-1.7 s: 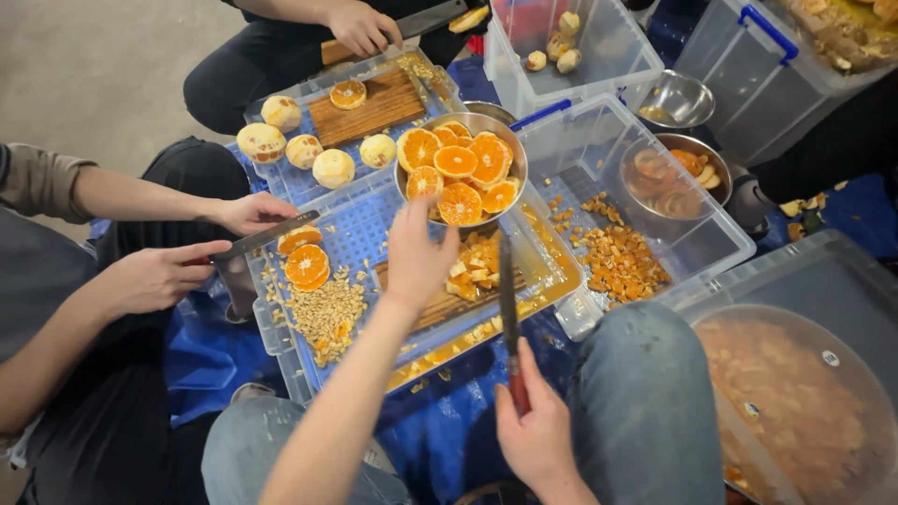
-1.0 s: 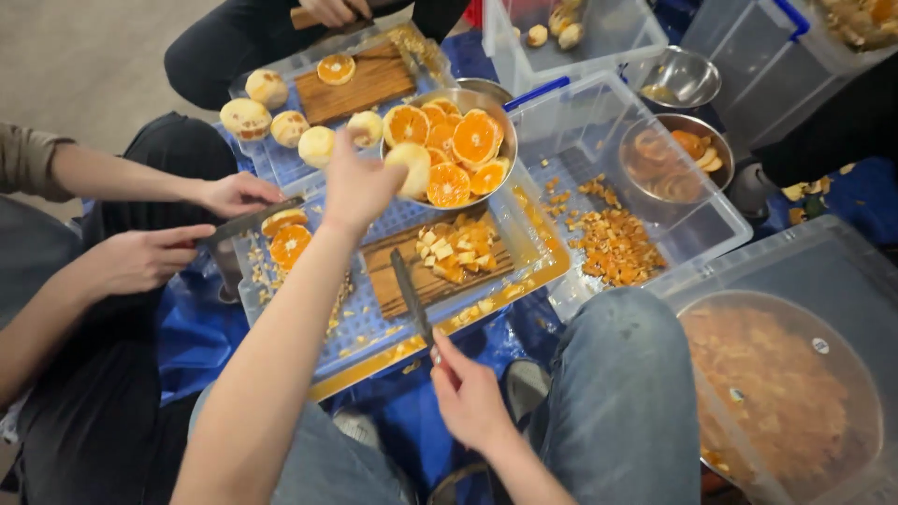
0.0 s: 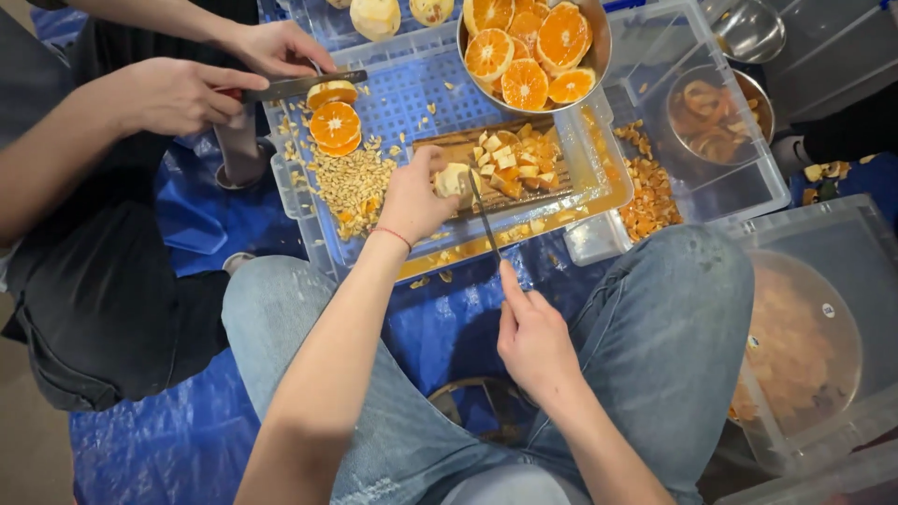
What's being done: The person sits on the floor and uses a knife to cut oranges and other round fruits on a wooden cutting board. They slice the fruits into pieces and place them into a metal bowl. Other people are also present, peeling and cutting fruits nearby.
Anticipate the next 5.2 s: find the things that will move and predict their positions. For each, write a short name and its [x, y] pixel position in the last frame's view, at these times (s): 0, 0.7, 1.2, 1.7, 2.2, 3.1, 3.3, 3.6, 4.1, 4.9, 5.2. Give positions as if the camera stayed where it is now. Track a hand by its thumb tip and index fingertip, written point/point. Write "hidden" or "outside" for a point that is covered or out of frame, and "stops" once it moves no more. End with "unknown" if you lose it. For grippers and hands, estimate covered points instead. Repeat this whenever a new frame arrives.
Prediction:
knife with red handle: [491, 238] [484, 230] [477, 230] [463, 215] [515, 242] [479, 214] [476, 227] [466, 210] [497, 226] [480, 203] [497, 227]
left hand: [456, 203]/[440, 155] [447, 192]/[435, 153] [440, 181]/[429, 151] [441, 183]/[428, 150] [468, 209]/[469, 136] [454, 208]/[445, 145] [452, 205]/[439, 142] [447, 204]/[430, 142] [462, 199]/[454, 141] [457, 197]/[449, 137] [461, 199]/[451, 131]
right hand: [506, 309]/[502, 263] [503, 289]/[496, 244] [497, 295]/[493, 250] [476, 274]/[474, 230] [530, 310]/[530, 265] [495, 282]/[492, 238] [495, 294]/[492, 250] [485, 267]/[478, 226] [513, 299]/[512, 255] [493, 265]/[490, 221] [513, 293]/[512, 251]

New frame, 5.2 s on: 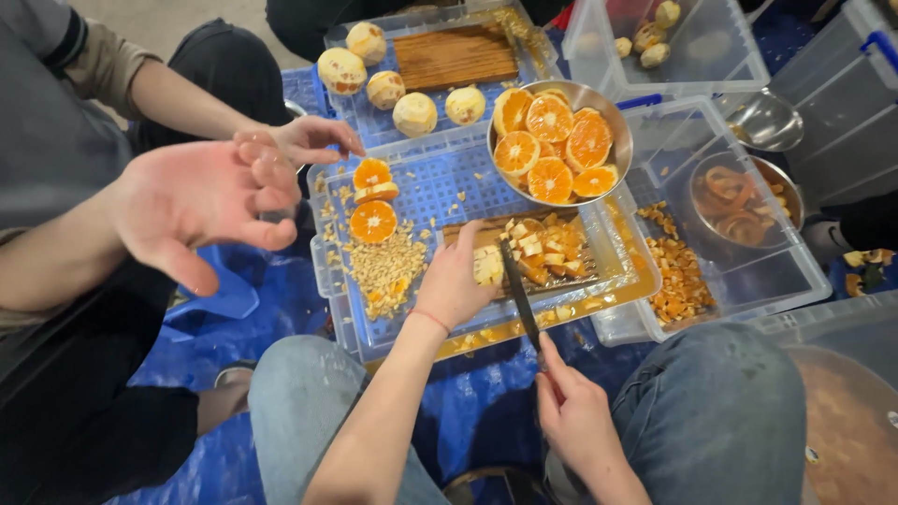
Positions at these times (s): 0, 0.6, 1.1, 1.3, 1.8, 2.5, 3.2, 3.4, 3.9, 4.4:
knife with red handle: [526, 316] [524, 320] [559, 297] [589, 292] [595, 309] [560, 352] [631, 369] [624, 360] [532, 347] [512, 313]
peeled orange piece: [487, 265] [472, 267] [516, 246] [524, 246] stops
peeled orange piece: [593, 181] [593, 181] [593, 181] [593, 181] [593, 181] [590, 182] [615, 172] [530, 215] [487, 276] [483, 276]
left hand: [491, 287]/[483, 224] [468, 290]/[468, 238] [516, 273]/[507, 218] [517, 269]/[512, 218] [518, 268]/[521, 217] [573, 190]/[614, 167] [602, 178]/[646, 155] [527, 224]/[557, 169] [480, 289]/[480, 243] [476, 287]/[471, 241]
right hand: [544, 385]/[542, 341] [537, 368]/[536, 328] [571, 367]/[574, 322] [604, 364]/[606, 318] [610, 393]/[603, 352] [591, 424]/[566, 442] [615, 463]/[646, 411] [612, 451]/[642, 397] [550, 426]/[548, 378] [528, 385]/[523, 338]

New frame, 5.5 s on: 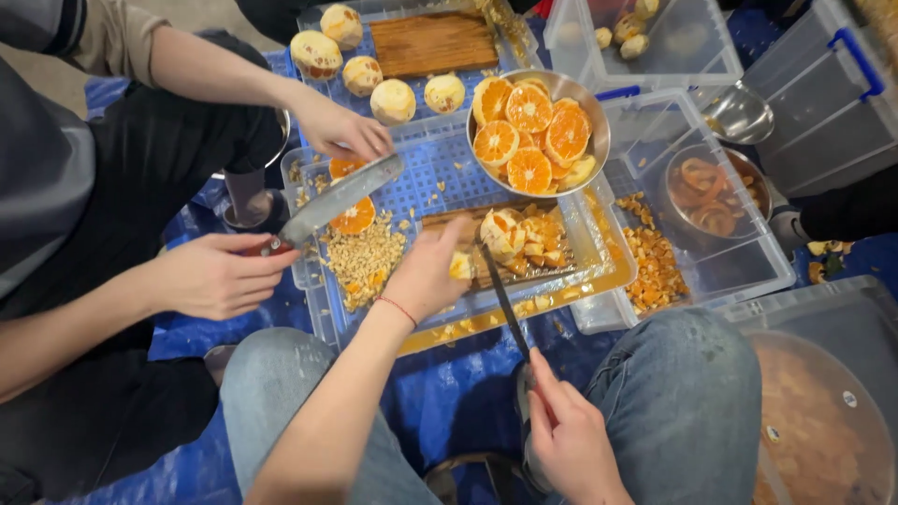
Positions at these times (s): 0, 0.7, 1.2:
knife with red handle: [512, 323] [484, 298] [488, 324]
left hand: [455, 281]/[467, 221] [448, 277]/[443, 218] [445, 275]/[438, 220]
right hand: [534, 404]/[529, 358] [503, 366]/[496, 319] [514, 397]/[506, 351]

